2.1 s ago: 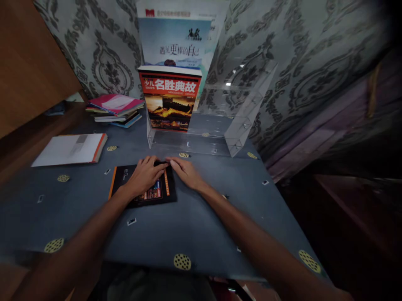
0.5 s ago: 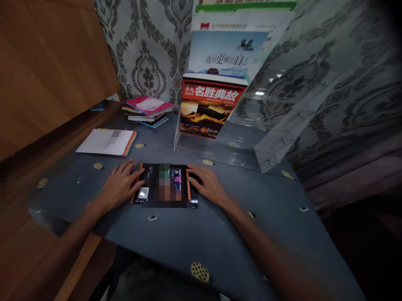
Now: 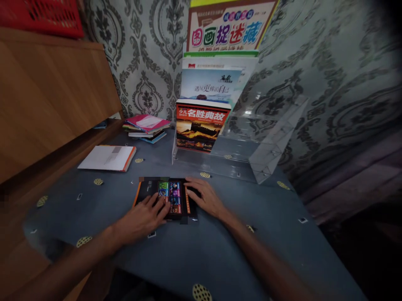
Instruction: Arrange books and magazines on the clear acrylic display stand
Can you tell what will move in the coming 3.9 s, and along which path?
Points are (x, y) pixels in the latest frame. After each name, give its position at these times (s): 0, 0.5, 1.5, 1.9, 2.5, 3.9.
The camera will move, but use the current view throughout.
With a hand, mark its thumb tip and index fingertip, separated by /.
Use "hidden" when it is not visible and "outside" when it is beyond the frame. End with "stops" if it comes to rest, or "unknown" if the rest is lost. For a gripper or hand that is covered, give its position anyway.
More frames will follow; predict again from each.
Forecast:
black and orange animal book with lion cover: (165, 199) (171, 185) (162, 200) stops
left hand: (163, 219)/(170, 204) (158, 182)/(158, 193) (150, 189)/(157, 180) (152, 186)/(155, 179) (166, 185)/(170, 177) (156, 178)/(164, 176)
right hand: (187, 190)/(182, 186) (193, 184)/(191, 168) (139, 185)/(142, 173) (158, 182)/(163, 169) (185, 181)/(178, 172) (164, 227)/(152, 214)

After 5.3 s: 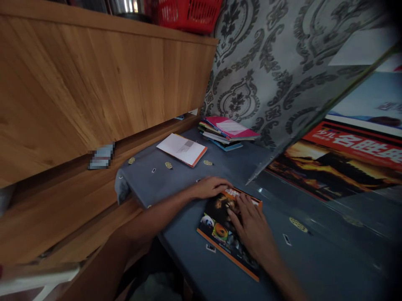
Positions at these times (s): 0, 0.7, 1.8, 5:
black and orange animal book with lion cover: (234, 227) (233, 222) (228, 222) (285, 228)
left hand: (227, 187)/(233, 189) (226, 201)/(231, 196) (227, 194)/(233, 193) unknown
right hand: (228, 211)/(233, 196) (241, 233)/(239, 220) (235, 223)/(242, 205) (352, 230)/(303, 209)

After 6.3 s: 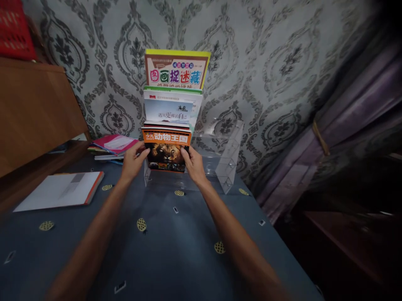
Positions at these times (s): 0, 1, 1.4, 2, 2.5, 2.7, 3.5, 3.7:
black and orange animal book with lion cover: (166, 152) (165, 157) (164, 164) stops
left hand: (150, 149)/(152, 144) (148, 153)/(149, 153) (146, 159)/(146, 159) (147, 160)/(146, 161) (148, 160)/(145, 163) stops
right hand: (181, 148)/(175, 146) (176, 153)/(175, 150) (174, 156)/(175, 156) (180, 155)/(180, 157) (180, 154)/(183, 156) (181, 155)/(183, 156) (180, 154)/(182, 155) (178, 154)/(178, 157)

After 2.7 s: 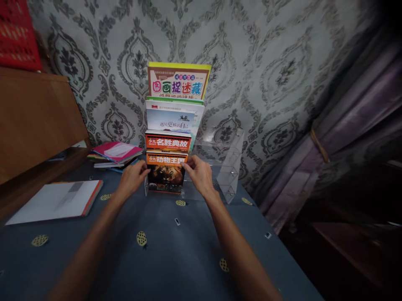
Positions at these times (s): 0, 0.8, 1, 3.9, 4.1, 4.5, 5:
left hand: (149, 169)/(146, 172) (150, 170)/(145, 174) (149, 170)/(145, 174) (141, 174)/(141, 176) (141, 185)/(143, 180) stops

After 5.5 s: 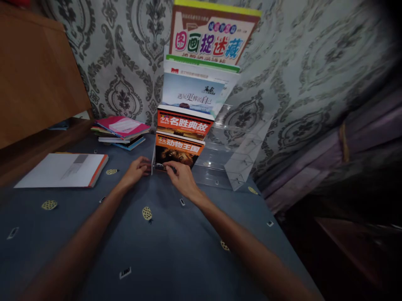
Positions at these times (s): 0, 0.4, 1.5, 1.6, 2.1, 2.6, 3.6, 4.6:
black and orange animal book with lion cover: (177, 155) (176, 162) (179, 154) (178, 154) (178, 154) (178, 156) (175, 164) (175, 164)
thin white booklet: (62, 170) (62, 170) (62, 170) (62, 170) (62, 170) (62, 170) (62, 171) (63, 189)
left hand: (149, 167)/(149, 162) (152, 168)/(150, 165) (160, 156)/(154, 151) (161, 154)/(154, 150) (161, 152)/(154, 150) (159, 155)/(154, 151) (122, 163)/(122, 158) (89, 201)/(98, 184)
right hand: (167, 167)/(160, 165) (171, 175)/(164, 171) (182, 168)/(176, 161) (182, 167)/(176, 161) (182, 167)/(175, 163) (181, 170)/(173, 165) (166, 186)/(158, 183) (165, 189)/(157, 186)

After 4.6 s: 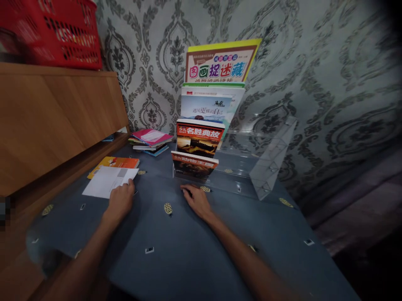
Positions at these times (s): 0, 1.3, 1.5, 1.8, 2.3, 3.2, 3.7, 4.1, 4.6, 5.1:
thin white booklet: (111, 182) (171, 211) stops
left hand: (127, 192)/(132, 181) (151, 193)/(157, 187) (152, 193)/(157, 187) (152, 193)/(157, 187) (161, 213)/(176, 207) (144, 238)/(152, 227) (142, 238)/(153, 225) (142, 238)/(152, 224) (143, 237)/(152, 224) (165, 229)/(164, 210)
right hand: (184, 190)/(178, 187) (164, 209)/(161, 198) (166, 210)/(165, 196) (180, 211)/(179, 196) (184, 212)/(182, 196) (152, 223)/(144, 210) (141, 215)/(139, 199) (150, 201)/(157, 186) (173, 207)/(181, 192) (186, 217)/(189, 200)

